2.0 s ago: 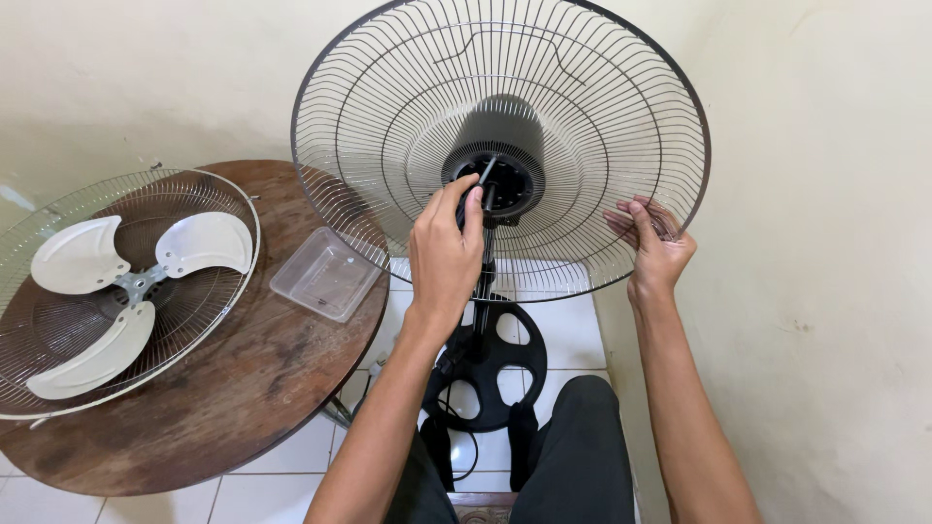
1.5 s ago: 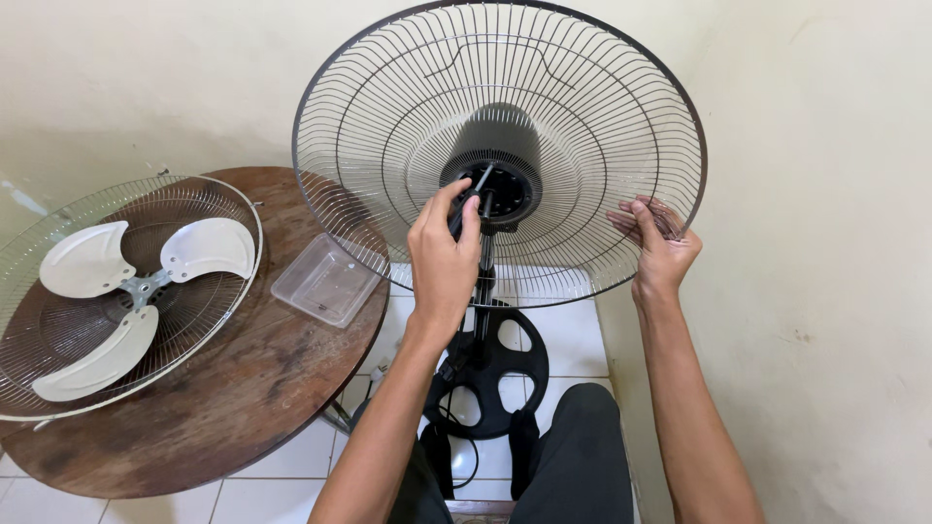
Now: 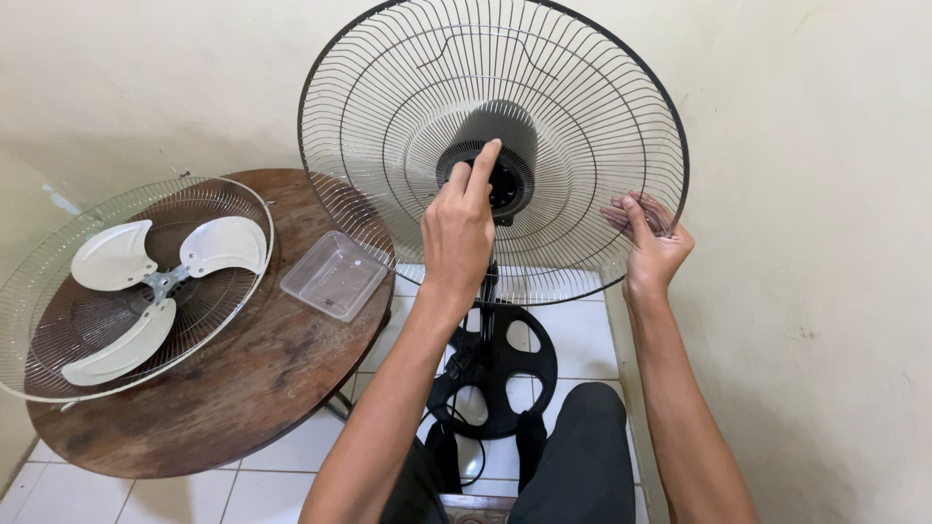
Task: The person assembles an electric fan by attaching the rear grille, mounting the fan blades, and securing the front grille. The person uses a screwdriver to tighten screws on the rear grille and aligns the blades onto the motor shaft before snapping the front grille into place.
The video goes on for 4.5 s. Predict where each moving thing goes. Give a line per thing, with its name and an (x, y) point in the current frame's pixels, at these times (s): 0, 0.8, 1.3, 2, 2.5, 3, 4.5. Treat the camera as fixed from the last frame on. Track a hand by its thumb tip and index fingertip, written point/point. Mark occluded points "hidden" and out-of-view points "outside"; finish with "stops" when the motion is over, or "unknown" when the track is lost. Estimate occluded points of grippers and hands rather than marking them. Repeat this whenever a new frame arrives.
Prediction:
left hand: (484, 188)/(486, 142) (476, 187)/(472, 155) (477, 189)/(475, 163) (485, 189)/(475, 178) (476, 201)/(472, 172) (462, 183)/(467, 168) (471, 182)/(470, 165)

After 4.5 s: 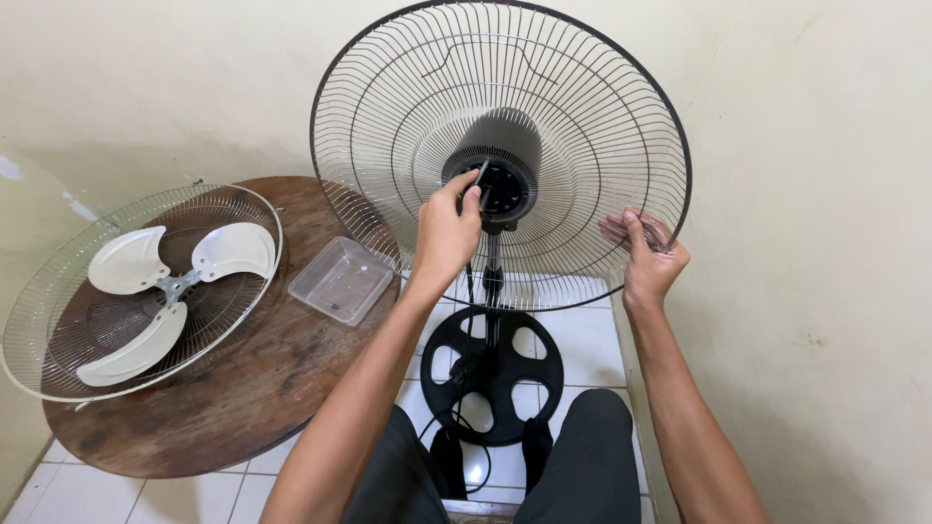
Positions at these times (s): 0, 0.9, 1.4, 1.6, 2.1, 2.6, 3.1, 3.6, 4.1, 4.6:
left hand: (475, 185)/(474, 169) (472, 177)/(484, 159) (485, 173)/(486, 148) (488, 183)/(486, 157) (485, 198)/(494, 154) (469, 186)/(484, 171) (484, 186)/(482, 165) (487, 189)/(486, 158) (477, 187)/(488, 164) (485, 183)/(485, 151)

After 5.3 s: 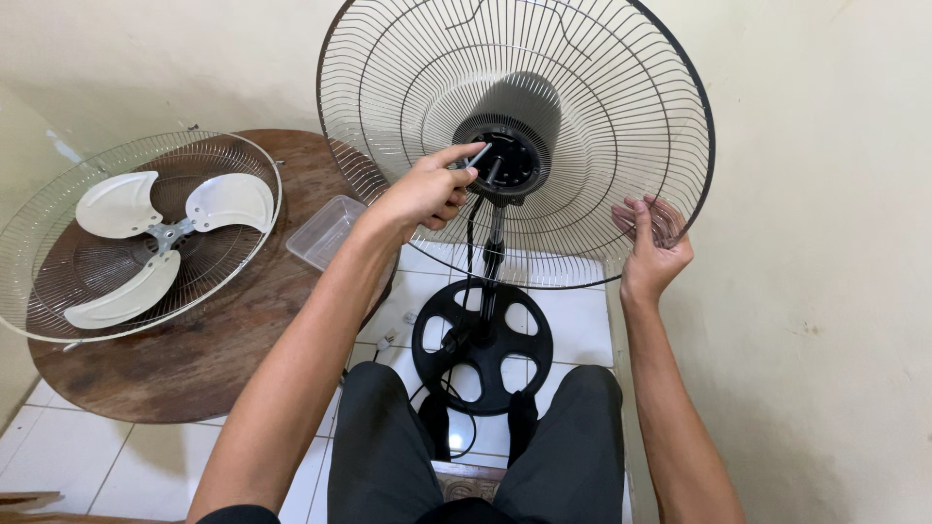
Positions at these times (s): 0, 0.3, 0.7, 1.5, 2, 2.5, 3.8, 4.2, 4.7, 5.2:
black-handled screwdriver: (470, 163) (467, 165) (465, 171) (385, 184) (299, 254) (312, 265) (309, 264) (311, 264) (381, 242) (487, 225)
small metal screw: hidden hidden hidden hidden hidden hidden (338, 249) (343, 254) (412, 234) (515, 224)
left hand: (472, 175)/(481, 146) (475, 182)/(482, 148) (471, 186)/(479, 153) (397, 193)/(400, 195) (322, 258)/(304, 250) (323, 262)/(308, 253) (323, 263)/(306, 254) (325, 265)/(306, 256) (405, 240)/(405, 230) (509, 231)/(509, 225)
right hand: (643, 204)/(646, 198) (643, 205)/(647, 199) (641, 206)/(646, 200) (513, 235)/(539, 234) (342, 262)/(328, 252) (339, 264)/(338, 255) (343, 252)/(335, 243) (350, 258)/(342, 246) (419, 246)/(414, 226) (526, 229)/(544, 205)

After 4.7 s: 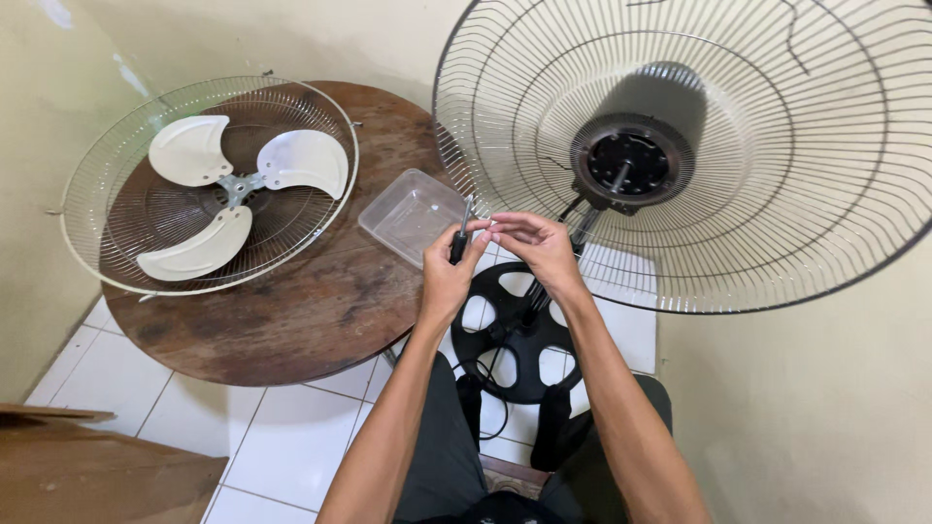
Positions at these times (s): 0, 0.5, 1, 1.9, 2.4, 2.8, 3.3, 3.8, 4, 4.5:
black-handled screwdriver: (462, 233) (584, 233) (627, 220) (639, 196) (643, 192) (648, 198) (635, 191) (658, 223) stops
black wire rear fan grille: (676, 128) (676, 128) (676, 128) (676, 128) (643, 131) (638, 129) (639, 125) stops
small metal screw: (491, 226) (614, 236) (650, 227) hidden hidden hidden hidden hidden hidden hidden
left hand: (488, 235)/(488, 222) (610, 245)/(608, 237) (654, 235)/(647, 228) (660, 200)/(651, 189) (665, 200)/(653, 194) (667, 196)/(655, 191) (657, 193)/(649, 189) (663, 228)/(666, 189) (654, 234)/(657, 197) (658, 233)/(659, 196)
right hand: (497, 240)/(494, 218) (625, 242)/(650, 218) (663, 233)/(674, 212) (731, 248)/(748, 231) (823, 233)/(860, 215) (842, 236)/(815, 223) (840, 240)/(812, 227) (797, 244)/(798, 229) (789, 246)/(789, 230) (789, 248)/(786, 232)

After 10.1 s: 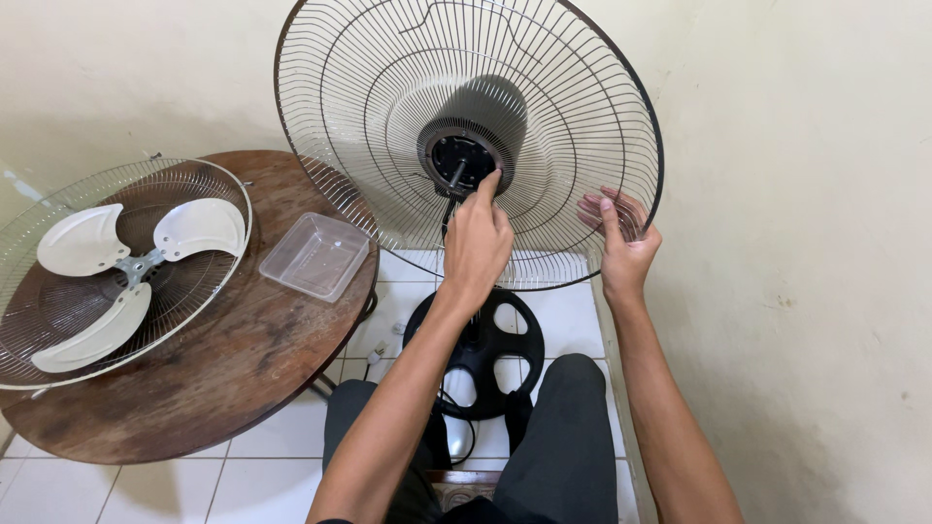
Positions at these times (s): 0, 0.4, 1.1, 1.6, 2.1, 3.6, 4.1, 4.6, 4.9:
black-handled screwdriver: (491, 202) (488, 201) (480, 193) (477, 191) (472, 185) (476, 182) (480, 181) stops
left hand: (493, 207)/(492, 168) (494, 201)/(488, 173) (500, 181)/(494, 184) (496, 182)/(496, 181) (485, 181)/(484, 168) (486, 185)/(480, 181) (490, 187)/(485, 181) stops
right hand: (605, 202)/(602, 191) (605, 203)/(610, 190) (609, 204)/(610, 192) (616, 202)/(662, 201) (499, 183)/(509, 172) (509, 176)/(516, 162) stops

